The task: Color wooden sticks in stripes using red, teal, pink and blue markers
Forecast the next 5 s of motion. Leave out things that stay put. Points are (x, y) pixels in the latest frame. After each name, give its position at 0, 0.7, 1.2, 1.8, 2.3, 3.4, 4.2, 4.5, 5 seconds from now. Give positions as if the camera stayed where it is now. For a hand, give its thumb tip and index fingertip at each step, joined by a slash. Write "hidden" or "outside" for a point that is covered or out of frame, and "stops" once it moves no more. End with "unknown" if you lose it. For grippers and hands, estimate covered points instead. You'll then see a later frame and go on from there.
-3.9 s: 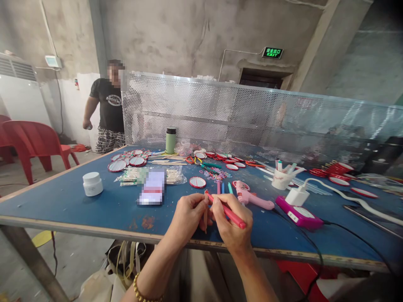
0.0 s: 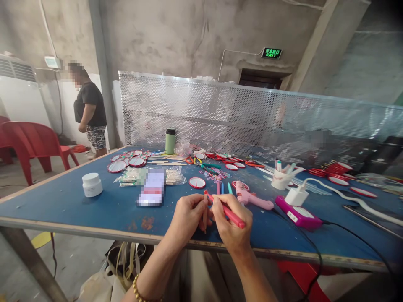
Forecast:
left hand: (213, 197)/(211, 212) (213, 197)/(211, 212) (212, 197)/(211, 212) (213, 197)/(211, 212) (213, 197)/(211, 211) (213, 197)/(211, 212) (211, 198)/(211, 208) (210, 199)/(211, 207) (211, 198)/(211, 203)

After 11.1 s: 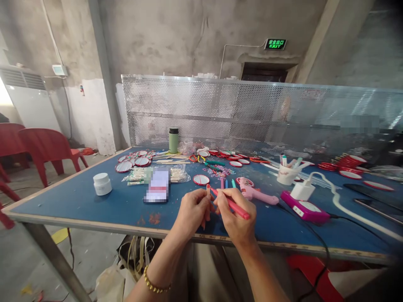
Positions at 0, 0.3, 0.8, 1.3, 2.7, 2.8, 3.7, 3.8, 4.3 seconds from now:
wooden stick: (207, 206) (208, 207) (208, 206) (208, 193) (208, 197) (209, 198) stops
left hand: (215, 194)/(214, 206) (216, 194)/(214, 207) (214, 195)/(215, 205) (216, 189)/(214, 196) (220, 186)/(215, 199) (221, 188)/(215, 200) (222, 189)/(218, 204) stops
right hand: (220, 193)/(216, 197) (220, 193)/(216, 197) (221, 194)/(218, 197) (226, 192)/(222, 195) (221, 189)/(218, 187) (222, 190)/(219, 188) (222, 190)/(218, 191) stops

